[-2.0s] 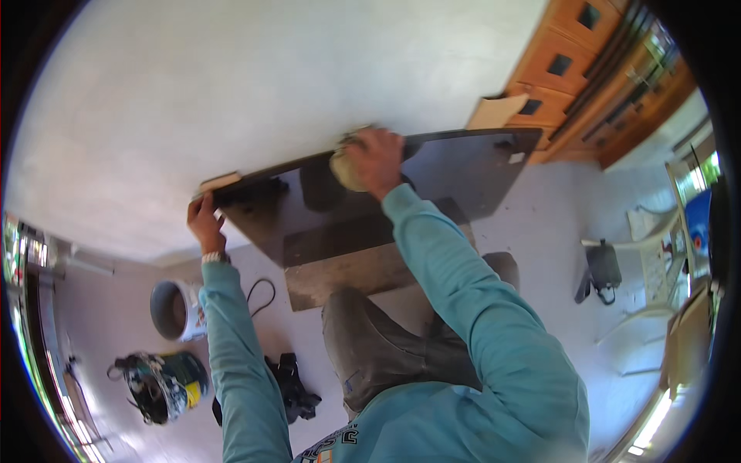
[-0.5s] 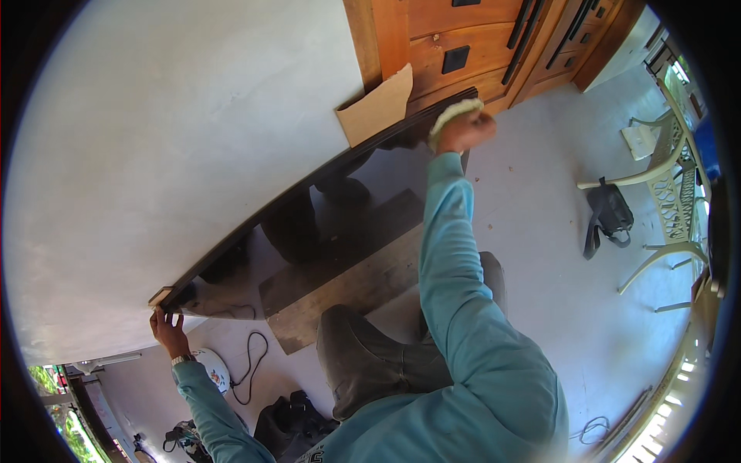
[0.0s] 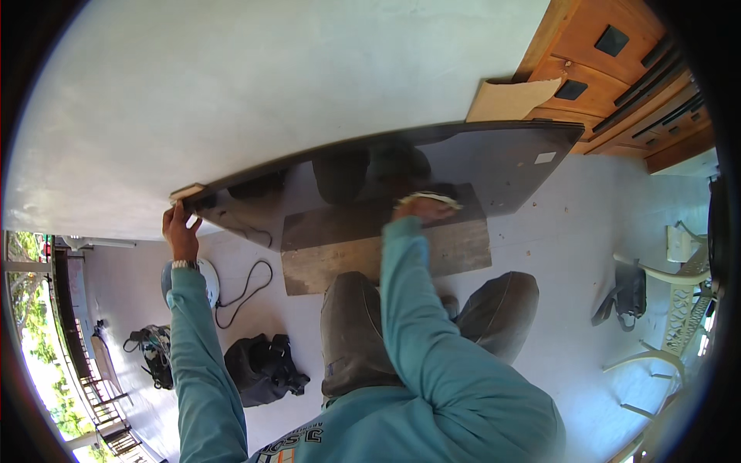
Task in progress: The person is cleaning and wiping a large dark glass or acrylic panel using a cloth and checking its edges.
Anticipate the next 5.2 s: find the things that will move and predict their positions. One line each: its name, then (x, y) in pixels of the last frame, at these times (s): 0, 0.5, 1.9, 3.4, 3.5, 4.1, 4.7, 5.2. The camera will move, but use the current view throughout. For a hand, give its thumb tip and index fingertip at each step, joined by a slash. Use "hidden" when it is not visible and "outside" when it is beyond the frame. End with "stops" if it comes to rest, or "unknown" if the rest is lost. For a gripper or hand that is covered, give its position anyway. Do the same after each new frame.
pale yellow cleaning cloth: (430, 203) (438, 183) (256, 184) (244, 202) (255, 202) (259, 199) (244, 201) (267, 210)
left hand: (165, 211)/(167, 214) (174, 211)/(178, 216) (260, 191)/(240, 198) (266, 194)/(244, 204) (261, 197)/(241, 209) (275, 197)/(249, 204) (255, 192)/(232, 207) unknown
right hand: (421, 201)/(426, 203) (405, 202)/(413, 186) (379, 165)/(353, 163) (404, 160)/(371, 154) stops

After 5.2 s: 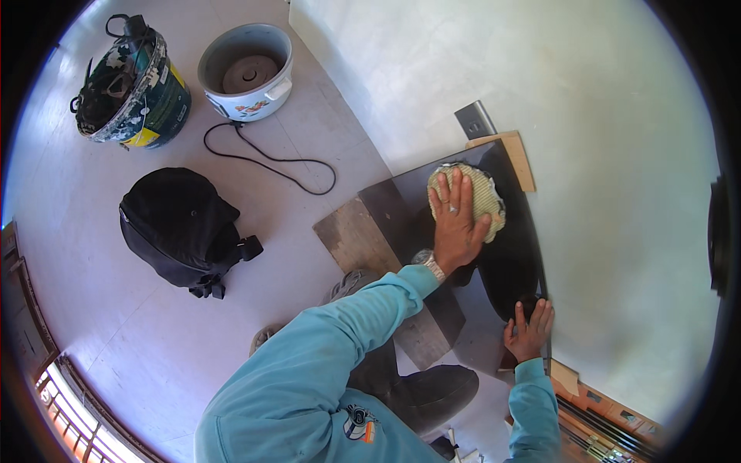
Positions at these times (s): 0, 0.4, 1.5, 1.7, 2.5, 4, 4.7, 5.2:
pale yellow cleaning cloth: (441, 194) (427, 204) (451, 315) (424, 278) (405, 283) (401, 269) (401, 272) (405, 274)
right hand: (515, 318)/(520, 299) (522, 320)/(526, 302) (497, 371)/(500, 363) (491, 403)/(494, 399) (421, 287)/(420, 281) (418, 273)/(415, 277) (420, 276)/(416, 278) (423, 277)/(418, 279)

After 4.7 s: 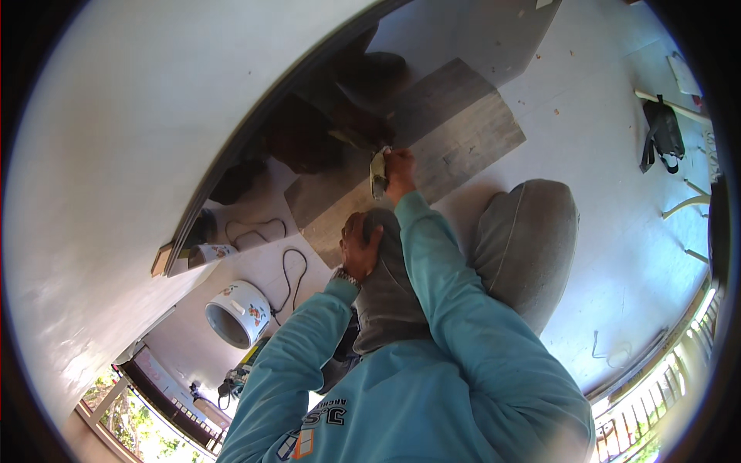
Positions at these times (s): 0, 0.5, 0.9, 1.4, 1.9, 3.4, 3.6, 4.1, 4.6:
pale yellow cleaning cloth: (379, 172) (382, 166) (379, 171) (380, 170) (382, 166) (389, 186) (399, 179) (351, 181) (380, 170)
left hand: (380, 230)/(366, 213) (381, 227)/(365, 210) (380, 228)/(365, 211) (381, 230)/(366, 212) (382, 228)/(367, 211) (323, 249)/(317, 246) (339, 279)/(320, 273) (367, 244)/(350, 230) (375, 243)/(357, 229)
right hand: (385, 145)/(388, 149) (386, 140)/(389, 145) (385, 146)/(387, 151) (386, 145)/(390, 149) (389, 142)/(392, 146) (384, 167)/(384, 164) (405, 147)/(408, 146) (369, 149)/(371, 149) (391, 144)/(394, 144)

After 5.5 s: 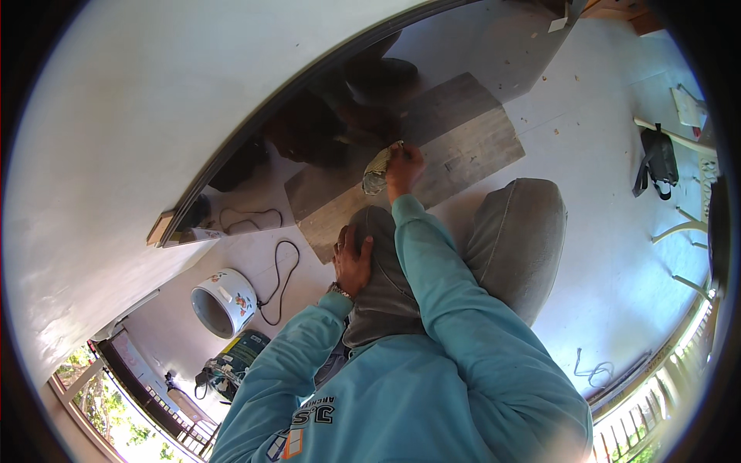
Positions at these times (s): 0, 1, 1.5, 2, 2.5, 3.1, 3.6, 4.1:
pale yellow cleaning cloth: (377, 169) (386, 169) (379, 171) (382, 169) (352, 155) (364, 71) (503, 25) (527, 51)
right hand: (394, 144)/(399, 146) (396, 143)/(399, 148) (392, 144)/(396, 150) (394, 143)/(397, 148) (378, 126)/(385, 124) (370, 92)/(372, 79) (502, 28)/(515, 23) (554, 32)/(562, 29)

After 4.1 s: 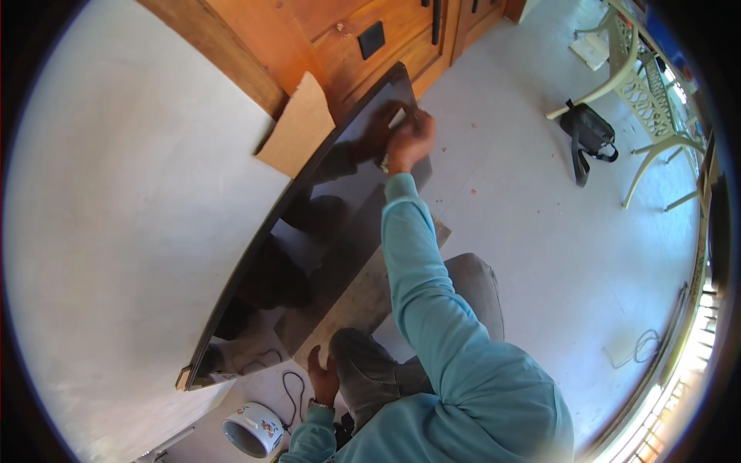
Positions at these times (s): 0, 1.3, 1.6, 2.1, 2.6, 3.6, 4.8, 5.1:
pale yellow cleaning cloth: (388, 157) (388, 166) (387, 156) (384, 165) (401, 151) (366, 228) (313, 397) (308, 401)
dark tinted glass panel: (318, 237) (318, 237) (318, 237) (318, 237) (279, 288) (295, 357) (309, 412) (295, 416)
left hand: (330, 357)/(316, 348) (237, 340)/(205, 333) (233, 343)/(205, 335) (235, 343)/(207, 335) (230, 341)/(211, 334) (232, 362)/(224, 365) (282, 451)/(290, 444) (277, 454)/(289, 448)
right hand: (403, 120)/(406, 113) (408, 133)/(409, 129) (410, 118)/(411, 114) (403, 126)/(405, 120) (414, 114)/(417, 110) (306, 198)/(301, 195) (299, 414)/(297, 413) (297, 414)/(295, 415)

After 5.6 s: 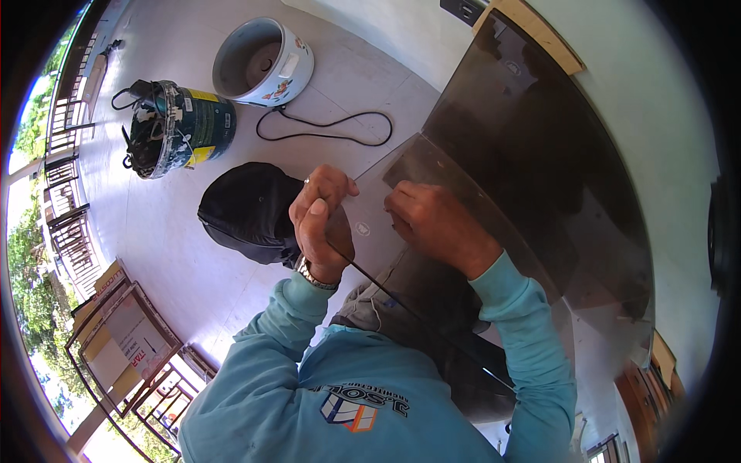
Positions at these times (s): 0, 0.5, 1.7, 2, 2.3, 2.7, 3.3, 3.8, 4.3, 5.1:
pale yellow cleaning cloth: hidden hidden (517, 459) (551, 413) (536, 333) (535, 334) (534, 343) (555, 355) (532, 461) (554, 445)
dark tinted glass panel: (454, 273) (456, 272) (493, 297) (482, 293) (472, 286) (470, 283) (465, 281) (467, 284) (485, 297) (475, 285)
left hand: (321, 208)/(335, 211) (324, 204)/(335, 209) (284, 158)/(293, 165) (276, 162)/(283, 164) (283, 167)/(292, 169) (282, 176)/(293, 177) (285, 186)/(294, 183) (288, 182)/(299, 179) (272, 156)/(281, 157) (238, 140)/(259, 135)
right hand: (396, 212)/(396, 205) (398, 210)/(398, 205) (544, 440)/(544, 437) (561, 375)/(562, 369) (524, 300)/(523, 295) (528, 301)/(526, 299) (530, 307)/(531, 308) (562, 314)/(561, 312) (558, 437)/(555, 438) (571, 426)/(569, 428)

